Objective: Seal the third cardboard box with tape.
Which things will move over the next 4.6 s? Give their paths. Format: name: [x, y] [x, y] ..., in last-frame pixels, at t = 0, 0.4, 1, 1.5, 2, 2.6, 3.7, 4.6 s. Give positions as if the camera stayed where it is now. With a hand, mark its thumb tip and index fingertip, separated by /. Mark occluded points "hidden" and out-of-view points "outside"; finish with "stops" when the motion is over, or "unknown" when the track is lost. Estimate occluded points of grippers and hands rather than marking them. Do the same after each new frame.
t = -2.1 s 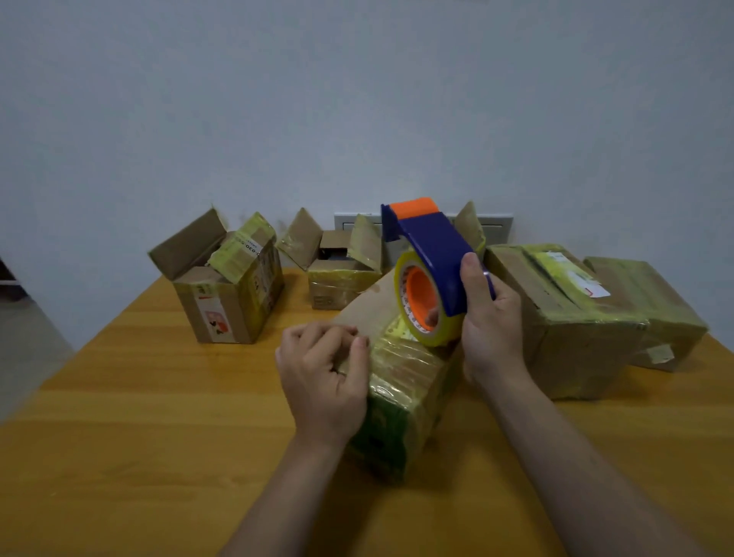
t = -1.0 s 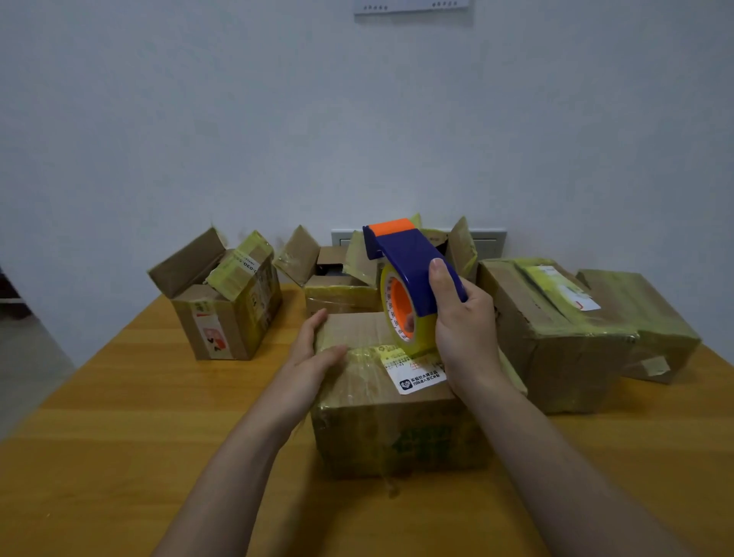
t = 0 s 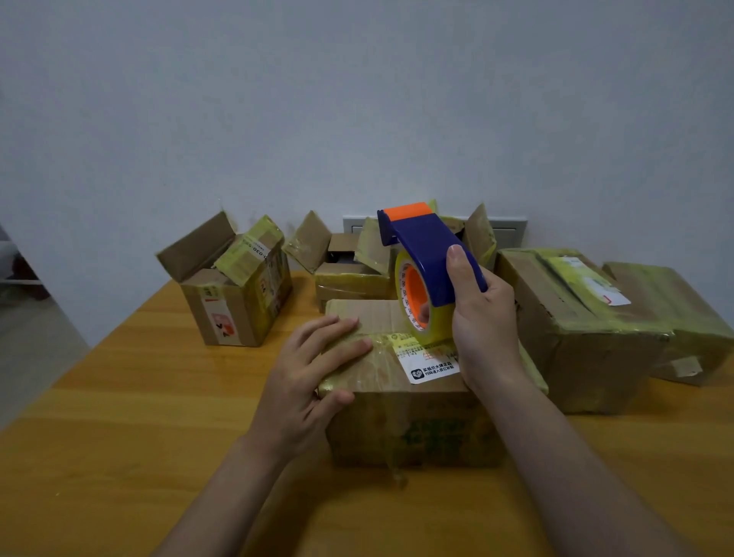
blue and orange tape dispenser: [427, 270] [426, 267] [431, 269] [434, 269] [434, 269] [453, 275] [695, 291] [646, 270]
cardboard box with green print: [417, 388] [417, 382] [423, 386] [423, 386] [423, 386] [418, 389] [546, 379] [561, 339]
left hand: [349, 370]/[363, 331] [341, 347]/[358, 313] [329, 355]/[306, 345] [335, 397]/[328, 393] [334, 390]/[316, 398] [355, 337]/[351, 308] [560, 429]/[471, 346] [576, 377]/[521, 314]
right hand: [460, 244]/[436, 251] [457, 242]/[435, 245] [460, 242]/[432, 252] [460, 244]/[435, 251] [464, 247]/[439, 252] [497, 261]/[460, 259] outside/[716, 275] [697, 266]/[674, 263]

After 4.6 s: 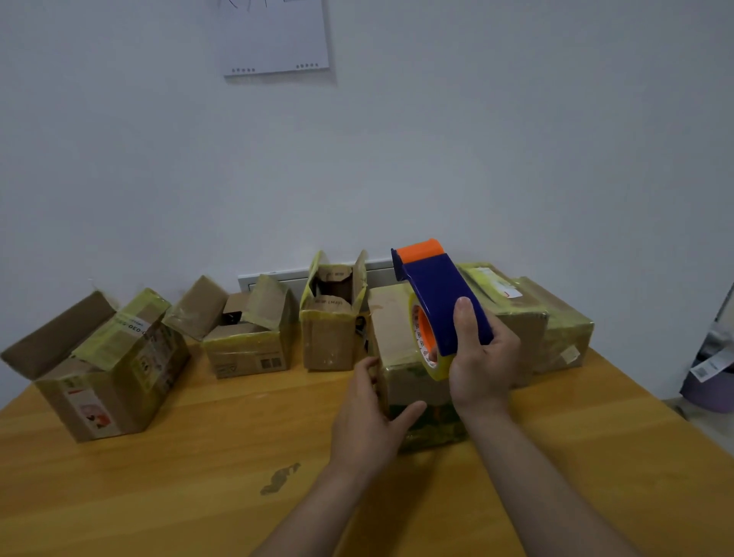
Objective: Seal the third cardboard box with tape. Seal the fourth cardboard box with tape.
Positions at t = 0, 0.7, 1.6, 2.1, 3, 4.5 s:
blue and orange tape dispenser: [436, 304] [408, 273] [391, 265] [377, 255] [340, 310] [270, 380]
cardboard box with green print: [416, 368] [391, 324] [374, 337] [362, 323] [215, 343] [215, 343]
narrow cardboard box with yellow tape and white-blue label: [334, 318] [335, 299] [300, 356] [279, 368] [226, 478] [236, 487]
left hand: [427, 401]/[381, 351] [365, 326]/[345, 286] [315, 375]/[294, 354] [269, 368]/[257, 379] [156, 443]/[160, 439] [219, 448]/[225, 389]
right hand: [464, 297]/[455, 296] [431, 271]/[427, 261] [406, 264]/[403, 265] [388, 250]/[385, 259] [370, 305]/[359, 300] [290, 345]/[275, 365]

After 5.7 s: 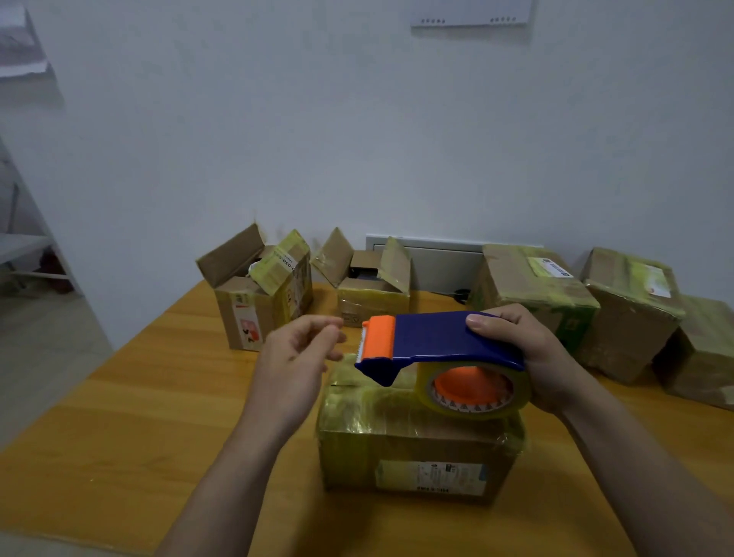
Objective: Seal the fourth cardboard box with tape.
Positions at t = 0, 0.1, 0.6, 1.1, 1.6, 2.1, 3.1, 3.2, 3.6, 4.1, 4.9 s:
blue and orange tape dispenser: [450, 356] [451, 357] [460, 355] [466, 354] [459, 352] [479, 351] [434, 350] [434, 350] [435, 355] [438, 357] [383, 347]
narrow cardboard box with yellow tape and white-blue label: [415, 436] [415, 436] [415, 436] [415, 436] [415, 436] [415, 436] [415, 436] [415, 436] [415, 436] [418, 434] [371, 421]
left hand: [333, 325]/[345, 318] [350, 317]/[362, 329] [371, 330]/[390, 336] [398, 366]/[393, 334] [367, 364]/[347, 333] [327, 372]/[302, 347] [311, 390]/[292, 369] [320, 392]/[302, 376] [325, 380]/[326, 361] [343, 341]/[353, 326] [306, 350]/[312, 343]
right hand: [467, 316]/[449, 346] [473, 317]/[455, 347] [482, 320]/[467, 351] [488, 320]/[473, 349] [470, 311]/[461, 343] [477, 309]/[474, 340] [409, 312]/[425, 339] [410, 313]/[424, 338] [404, 317]/[423, 340] [408, 315]/[431, 348] [373, 305]/[377, 327]

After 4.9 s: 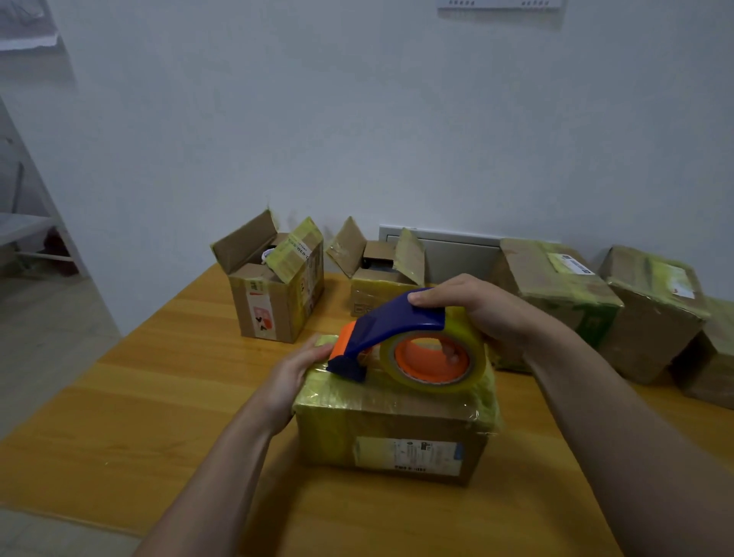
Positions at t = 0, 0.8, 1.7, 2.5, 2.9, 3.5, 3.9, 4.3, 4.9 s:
blue and orange tape dispenser: [411, 340] [484, 347] [545, 357] [619, 377] [623, 392] [631, 404] [603, 396] [565, 411] [577, 396]
narrow cardboard box with yellow tape and white-blue label: [392, 413] [404, 416] [403, 409] [403, 407] [406, 406] [411, 407] [412, 407] [422, 405] [413, 406]
left hand: [326, 340]/[328, 333] [385, 333]/[392, 295] [443, 339]/[438, 342] [469, 345]/[449, 362] [479, 347]/[450, 363] [500, 354]/[453, 360] [509, 364]/[455, 362] [521, 374]/[512, 362] [532, 400]/[500, 419]
right hand: [403, 297]/[404, 319] [465, 294]/[472, 328] [535, 312]/[538, 343] [616, 330]/[623, 364] [630, 350]/[630, 382] [636, 365]/[636, 400] [582, 358]/[586, 383] [540, 383]/[570, 409] [574, 359]/[591, 402]

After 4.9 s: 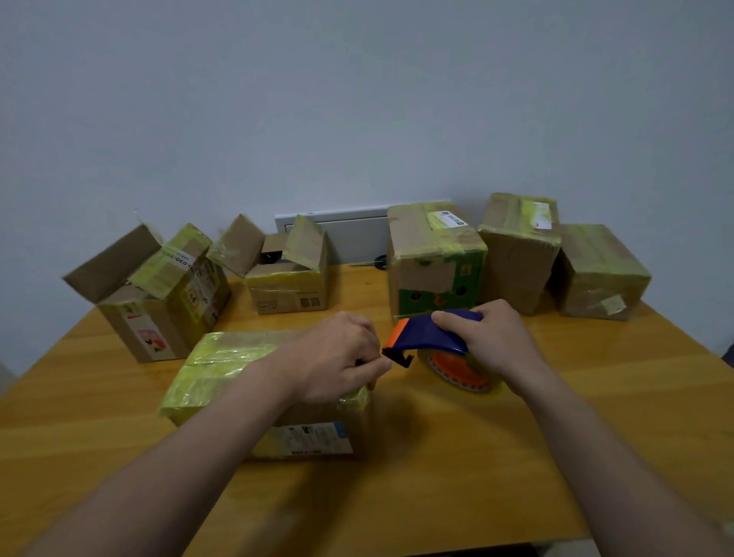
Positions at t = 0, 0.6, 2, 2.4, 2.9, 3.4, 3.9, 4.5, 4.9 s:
blue and orange tape dispenser: [439, 343] [435, 339] [383, 324] [398, 330] [409, 342] [405, 337] [417, 337] [397, 339] [383, 347]
narrow cardboard box with yellow tape and white-blue label: [273, 394] [267, 395] [257, 403] [287, 399] [293, 396] [304, 378] [330, 358] [260, 385] [260, 385]
left hand: [393, 357]/[370, 382] [395, 349]/[372, 383] [296, 337]/[285, 307] [289, 327]/[263, 308] [302, 347]/[276, 315] [310, 322]/[297, 292] [324, 293]/[305, 269] [305, 306]/[332, 316] [294, 332]/[315, 332]
right hand: [432, 310]/[452, 345] [440, 306]/[441, 344] [412, 298]/[389, 310] [427, 302]/[404, 320] [443, 314]/[416, 333] [435, 314]/[409, 334] [446, 320]/[446, 354] [434, 315]/[424, 351] [425, 314]/[407, 348]

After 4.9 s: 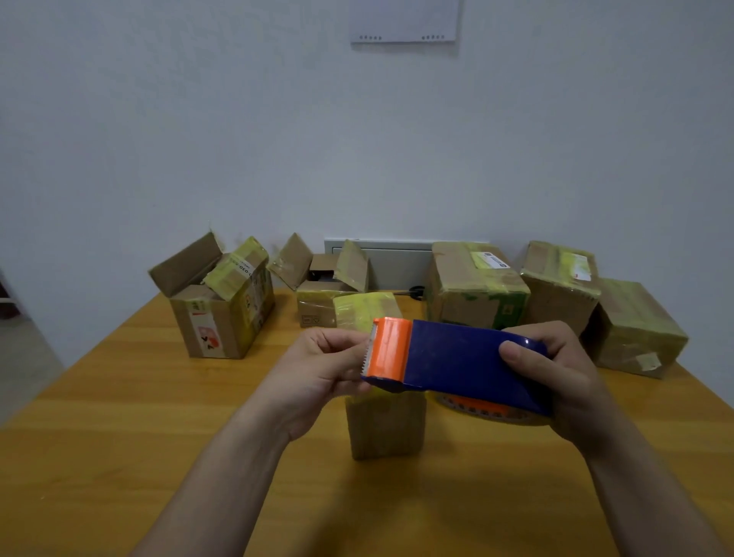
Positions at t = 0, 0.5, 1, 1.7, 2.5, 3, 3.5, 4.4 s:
blue and orange tape dispenser: [459, 365] [476, 377] [469, 406] [470, 407] [461, 397] [455, 394] [454, 390] [487, 401]
narrow cardboard box with yellow tape and white-blue label: [381, 390] [381, 390] [381, 390] [381, 390] [381, 390] [381, 390] [377, 367] [393, 371]
left hand: [379, 342]/[391, 346] [341, 371]/[350, 371] [342, 377]/[350, 384] [339, 367]/[341, 374] [344, 378]/[346, 380] [353, 378]/[342, 365] [383, 332]/[391, 315] [389, 342]/[395, 323]
right hand: [501, 341]/[480, 369] [495, 351]/[496, 385] [481, 388]/[470, 397] [502, 396]/[457, 389] [461, 394]/[460, 392] [453, 394]/[452, 390] [454, 390]/[456, 389] [496, 402]/[493, 404]

